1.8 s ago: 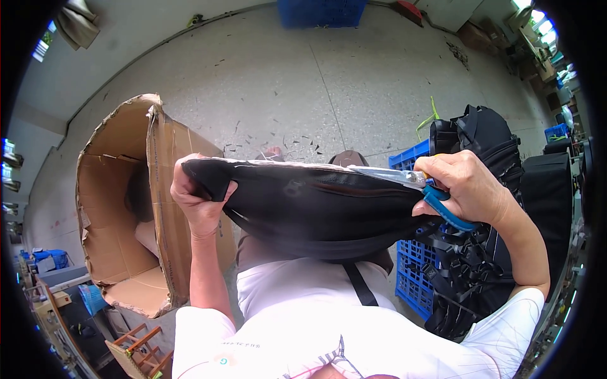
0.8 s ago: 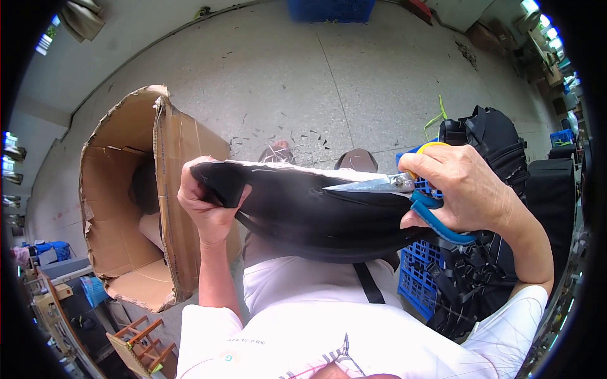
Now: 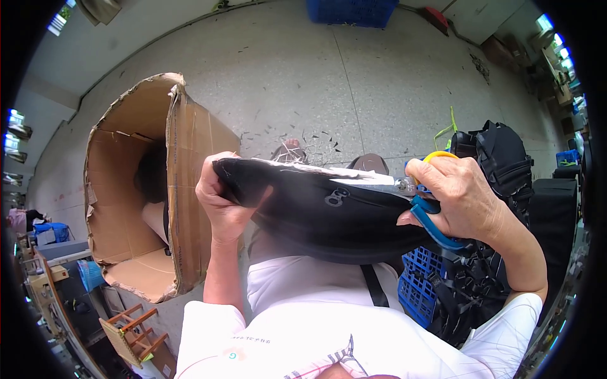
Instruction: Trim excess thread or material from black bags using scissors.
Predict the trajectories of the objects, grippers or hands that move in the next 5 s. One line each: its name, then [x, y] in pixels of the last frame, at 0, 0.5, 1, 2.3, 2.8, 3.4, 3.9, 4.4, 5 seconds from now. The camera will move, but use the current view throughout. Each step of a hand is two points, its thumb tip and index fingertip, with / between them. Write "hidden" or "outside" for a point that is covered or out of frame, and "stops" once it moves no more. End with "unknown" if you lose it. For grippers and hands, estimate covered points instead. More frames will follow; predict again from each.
scissors with blue and yellow handles: [406, 185] [388, 180] [375, 173] [357, 157] [342, 163] [412, 64] [471, 139] [504, 206] [544, 175]
black bag panel with zipper: [322, 210] [321, 210] [320, 209] [330, 202] [336, 201] [241, 201] [128, 210] hidden hidden
black bag panel with shoulder straps: [503, 154] [503, 154] [503, 154] [503, 154] [503, 154] [503, 154] [503, 154] [503, 154] [514, 159]
left hand: [272, 187]/[238, 163] [274, 193]/[241, 163] [264, 192]/[246, 168] [276, 187]/[262, 157] [292, 192]/[275, 161] [161, 209]/[147, 194] [135, 178]/[127, 169] [226, 190]/[229, 167] [259, 154]/[266, 134]
right hand: [399, 221]/[415, 177] [384, 214]/[402, 172] [371, 212]/[386, 163] [355, 205]/[371, 159] [342, 214]/[360, 170] [385, 91]/[389, 43] [458, 155]/[467, 146] [498, 197]/[503, 207] [532, 175]/[537, 165]

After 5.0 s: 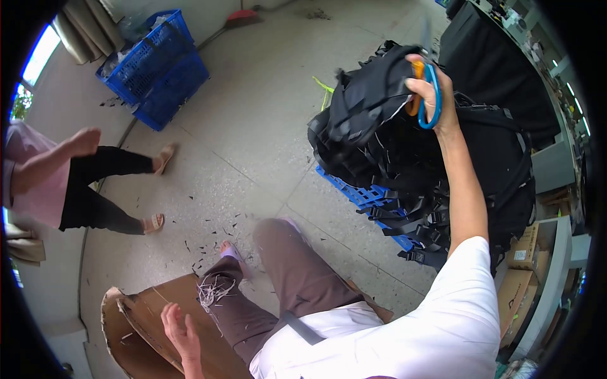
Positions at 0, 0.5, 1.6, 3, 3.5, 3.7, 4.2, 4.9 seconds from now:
scissors with blue and yellow handles: [426, 64] [115, 367] [172, 314] [231, 305] [273, 311] [297, 252] [303, 295] [333, 309]
black bag panel with shoulder straps: [375, 95] [255, 334] [203, 336] [192, 340] [189, 350] [202, 356] [233, 321] [236, 312]
left hand: [186, 318]/[176, 306] [188, 356]/[160, 307] [156, 334]/[130, 303] [110, 338]/[112, 342] [100, 366]/[100, 368] unknown
right hand: [410, 84]/[407, 64] outside/[144, 371] [195, 347]/[170, 320] [247, 332]/[226, 305] [271, 339]/[255, 308] [285, 300]/[269, 243] [311, 330]/[292, 295] [341, 338]/[328, 301]

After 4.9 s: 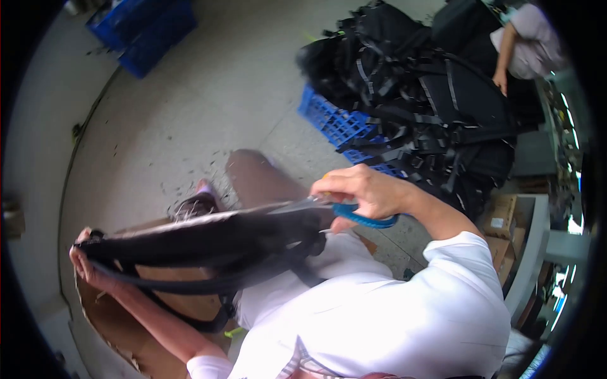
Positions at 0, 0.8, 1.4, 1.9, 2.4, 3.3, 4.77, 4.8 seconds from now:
scissors with blue and yellow handles: [322, 203] [317, 219] [331, 210] [326, 195] [312, 208] [312, 209] [324, 186] [324, 185]
black bag panel with shoulder straps: [209, 246] [206, 249] [211, 249] [204, 242] [209, 242] [201, 239] [205, 211] [205, 210]
left hand: [77, 251]/[80, 245] [77, 243]/[82, 236] [79, 242]/[82, 237] [77, 234]/[79, 228] [82, 226]/[85, 222] [84, 219]/[89, 215] [94, 161]/[96, 164] [94, 161]/[96, 163]
right hand: [333, 239]/[316, 196] [329, 251]/[313, 213] [335, 248]/[325, 206] [336, 242]/[320, 192] [325, 240]/[315, 202] [311, 241]/[313, 213] [320, 204]/[317, 183] [320, 204]/[318, 182]

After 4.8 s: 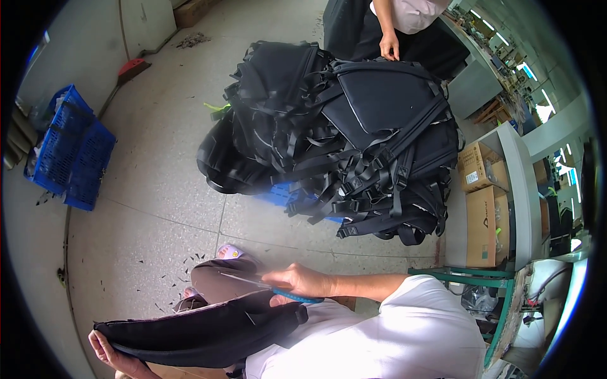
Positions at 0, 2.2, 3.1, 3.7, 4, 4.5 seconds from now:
scissors with blue and yellow handles: [268, 286] [241, 266] [221, 285] [212, 294] [218, 294] [214, 300]
black bag panel with shoulder straps: [194, 334] [178, 328] [180, 333] [182, 333] [181, 336] [185, 340]
left hand: [96, 332]/[99, 333] [98, 299]/[104, 305] [98, 311]/[100, 312] [102, 313]/[104, 312] [102, 311]/[106, 312] [107, 313]/[111, 315]
right hand: [271, 307]/[264, 283] [253, 306]/[230, 254] [238, 316]/[223, 282] [226, 322]/[213, 290] [230, 318]/[217, 291] [227, 328]/[214, 296]

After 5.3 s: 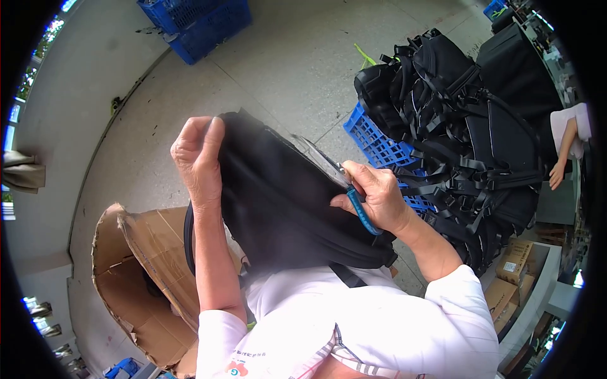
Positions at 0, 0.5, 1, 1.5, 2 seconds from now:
scissors with blue and yellow handles: [344, 178] [346, 147] [346, 150] [362, 140] [383, 135]
black bag panel with shoulder straps: [292, 201] [292, 200] [287, 206] [296, 204] [310, 204]
left hand: [220, 118]/[221, 125] [238, 124]/[227, 129] [241, 128]/[227, 133] [264, 120]/[249, 126] [291, 119]/[278, 123]
right hand: [329, 207]/[344, 172] [337, 198]/[347, 144] [334, 194]/[350, 151] [349, 184]/[364, 138] [369, 177]/[386, 138]

